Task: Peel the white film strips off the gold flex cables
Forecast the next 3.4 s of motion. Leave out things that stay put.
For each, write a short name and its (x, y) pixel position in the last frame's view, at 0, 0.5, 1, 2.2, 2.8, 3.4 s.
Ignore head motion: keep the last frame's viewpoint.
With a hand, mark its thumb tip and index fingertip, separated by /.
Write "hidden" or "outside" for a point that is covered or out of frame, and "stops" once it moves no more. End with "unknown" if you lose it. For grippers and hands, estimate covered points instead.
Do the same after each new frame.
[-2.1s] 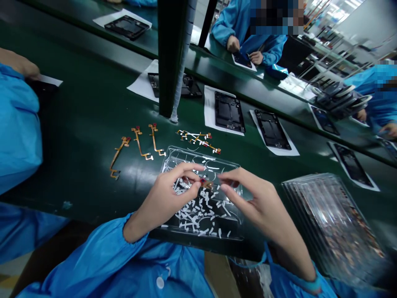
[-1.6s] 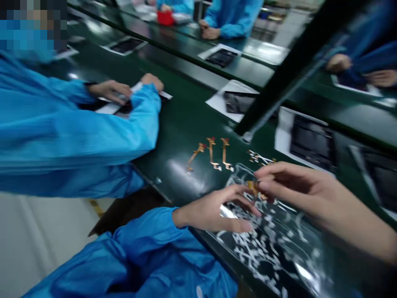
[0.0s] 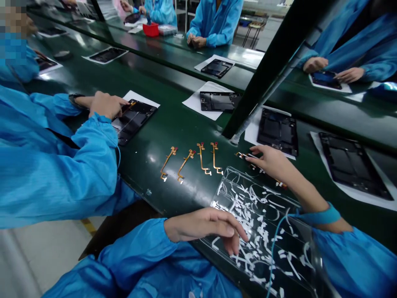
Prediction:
gold flex cable: (249, 159) (292, 168) (269, 211) (269, 219) (269, 218) (274, 216)
left hand: (235, 232)/(245, 241) (243, 206)/(247, 203) (268, 213)/(267, 210) (269, 216)/(277, 214) (268, 219)/(269, 220) (269, 220)/(273, 215)
right hand: (248, 157)/(249, 153) (292, 173)/(289, 169) (278, 222)/(276, 221) (281, 232)/(274, 226) (285, 229)/(272, 225) (288, 225)/(279, 226)

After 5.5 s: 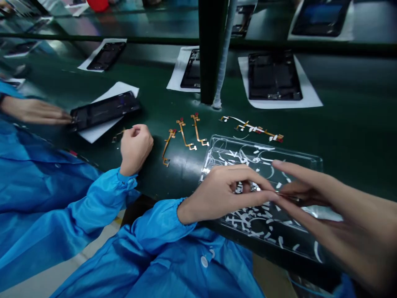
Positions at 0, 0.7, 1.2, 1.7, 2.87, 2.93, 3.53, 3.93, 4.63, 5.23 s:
gold flex cable: (280, 195) (269, 190) (264, 185) (259, 180) (255, 168) (256, 169) (259, 175) (227, 181) (144, 140) (144, 140)
left hand: (280, 200)/(273, 194) (260, 190)/(267, 189) (258, 189)/(265, 188) (270, 191)/(258, 188) (255, 174)/(255, 179) (256, 176)/(255, 179) (252, 182)/(254, 179) (223, 187)/(225, 186) (140, 173)/(138, 160) (151, 172)/(158, 172)

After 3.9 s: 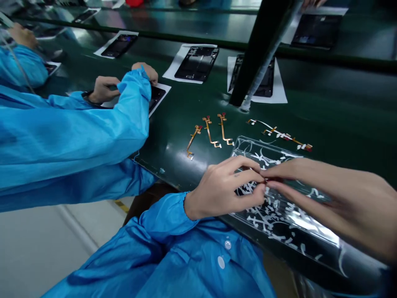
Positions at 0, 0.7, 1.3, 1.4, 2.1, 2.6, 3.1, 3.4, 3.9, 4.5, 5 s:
gold flex cable: (265, 179) (170, 132) stops
gold flex cable: (269, 127) (270, 129) (272, 131) (280, 128) outside (342, 135) (320, 145) (312, 153) (307, 162) (321, 164) (319, 160)
gold flex cable: (292, 140) (292, 140) (292, 140) (292, 140) (311, 149) hidden hidden hidden hidden hidden hidden
left hand: (261, 184)/(262, 184) (166, 163)/(165, 150) (179, 163)/(185, 164) (190, 165)/(195, 166) (313, 199)/(328, 185) (330, 145)/(336, 145) (330, 144)/(329, 141) (319, 146)/(325, 142) (309, 162)/(327, 145) (321, 165)/(319, 161) (306, 154)/(313, 150)
right hand: (267, 187)/(255, 178) (203, 120)/(207, 120) (257, 121)/(260, 123) (274, 115)/(275, 117) outside (375, 136)/(358, 139) (329, 154)/(318, 153) (321, 157)/(310, 155) (323, 169)/(310, 167) (335, 165)/(322, 165) (338, 164)/(327, 166)

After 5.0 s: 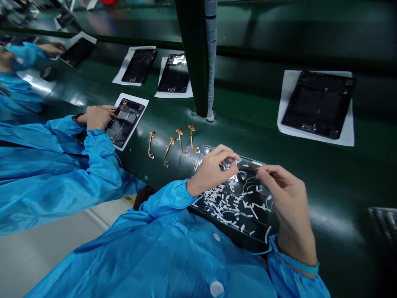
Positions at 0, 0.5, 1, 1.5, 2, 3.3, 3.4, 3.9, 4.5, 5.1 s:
gold flex cable: (251, 166) (249, 164) (251, 163) (259, 165) (259, 162) (268, 175) (276, 178) (283, 199) (261, 175) (259, 173)
left hand: (238, 165)/(243, 161) (240, 154)/(242, 157) (228, 167)/(235, 167) (263, 169)/(262, 152) (263, 168)/(261, 164) (247, 170)/(247, 173) (238, 170)/(239, 172) (264, 196)/(266, 188) (255, 176)/(253, 176) (253, 176)/(253, 171)
right hand: (258, 171)/(255, 171) (254, 178)/(252, 174) (259, 178)/(256, 174) (257, 177)/(254, 173) (263, 174)/(262, 170) (281, 183)/(280, 180) (298, 188)/(297, 185) (279, 203)/(279, 175) (275, 188)/(273, 184) (273, 185)/(268, 181)

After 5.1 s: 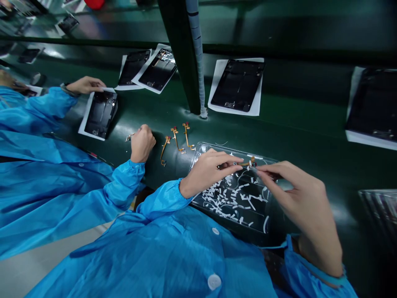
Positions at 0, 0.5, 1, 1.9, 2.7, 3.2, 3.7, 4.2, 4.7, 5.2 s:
gold flex cable: (248, 165) (245, 163) (243, 161) (254, 168) (287, 159) stops
gold flex cable: hidden hidden hidden (241, 157) (239, 160) (227, 164) (223, 168) (222, 165) (219, 158) (216, 153)
left hand: (242, 168)/(243, 163) (241, 166)/(243, 160) (239, 162)/(241, 160) (234, 157)/(235, 155) (234, 172)/(239, 170) (221, 186)/(227, 162) (228, 175)/(231, 148) (224, 170)/(225, 151) (218, 158)/(216, 148) (215, 154)/(218, 146)
right hand: (261, 175)/(257, 172) (263, 174)/(251, 167) (256, 174)/(247, 170) (260, 171)/(252, 169) (242, 162)/(241, 165) (232, 168)/(234, 169) (232, 174)/(231, 175) (229, 169)/(229, 172) (228, 171)/(229, 176) (219, 162)/(217, 157)

